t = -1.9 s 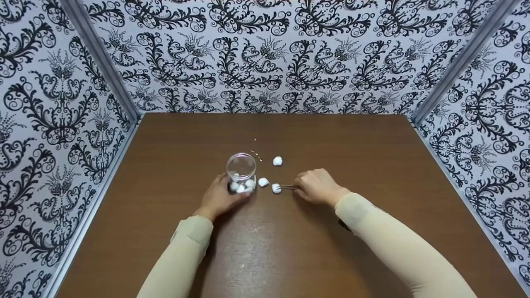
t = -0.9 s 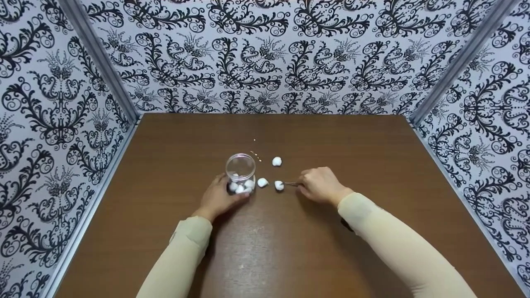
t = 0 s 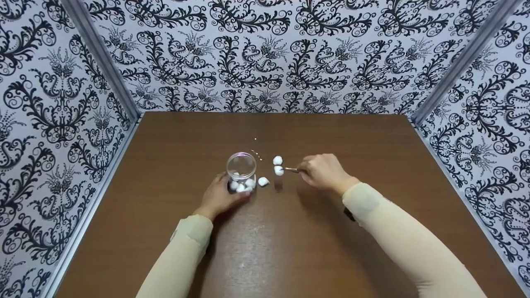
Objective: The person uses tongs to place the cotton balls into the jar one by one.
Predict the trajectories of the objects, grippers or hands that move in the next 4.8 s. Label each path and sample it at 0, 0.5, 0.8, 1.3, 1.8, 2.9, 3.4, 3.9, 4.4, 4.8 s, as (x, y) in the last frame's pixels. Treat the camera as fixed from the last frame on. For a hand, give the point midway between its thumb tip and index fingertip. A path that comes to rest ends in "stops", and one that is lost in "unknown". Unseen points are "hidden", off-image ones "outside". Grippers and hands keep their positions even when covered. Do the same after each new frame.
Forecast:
small metal tongs: (291, 170) (274, 156) (262, 159) (261, 164) (277, 160) (286, 176) (279, 177) (275, 181) (275, 181) (279, 178)
white cotton ball: (279, 171) (259, 156) (248, 161) hidden hidden hidden hidden hidden hidden hidden
right hand: (301, 174) (284, 159) (272, 163) (271, 167) (286, 164) (297, 180) (291, 181) (287, 184) (287, 185) (291, 183)

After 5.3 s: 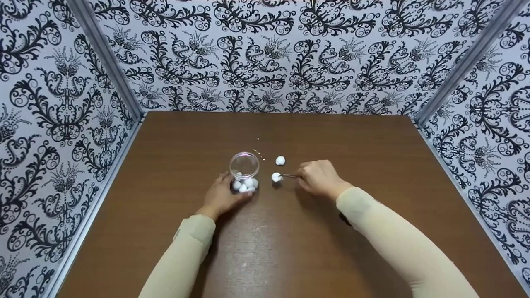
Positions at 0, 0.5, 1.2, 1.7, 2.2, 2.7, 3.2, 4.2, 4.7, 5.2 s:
small metal tongs: (289, 175) (288, 160) (265, 158) (262, 162) (277, 157) (289, 163) stops
white cotton ball: (277, 177) (275, 161) (250, 160) hidden hidden hidden hidden hidden hidden hidden
right hand: (301, 180) (299, 164) (276, 162) (274, 165) (288, 161) (302, 167) stops

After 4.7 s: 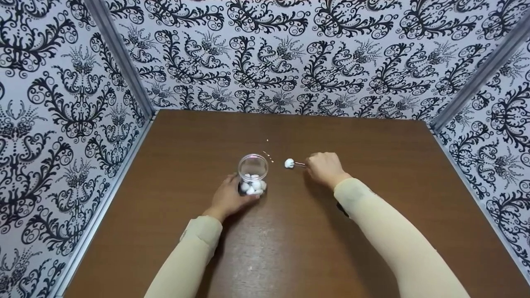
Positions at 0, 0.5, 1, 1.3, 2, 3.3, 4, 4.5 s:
small metal tongs: (301, 164) (300, 165) (303, 166) (306, 169) (291, 166) (274, 168) (300, 181) (314, 186)
white cotton ball: (289, 164) (290, 163) (292, 165) (293, 167) (275, 163) hidden hidden hidden
right hand: (312, 169) (312, 170) (315, 171) (316, 173) (300, 169) (283, 171) (309, 185) (322, 191)

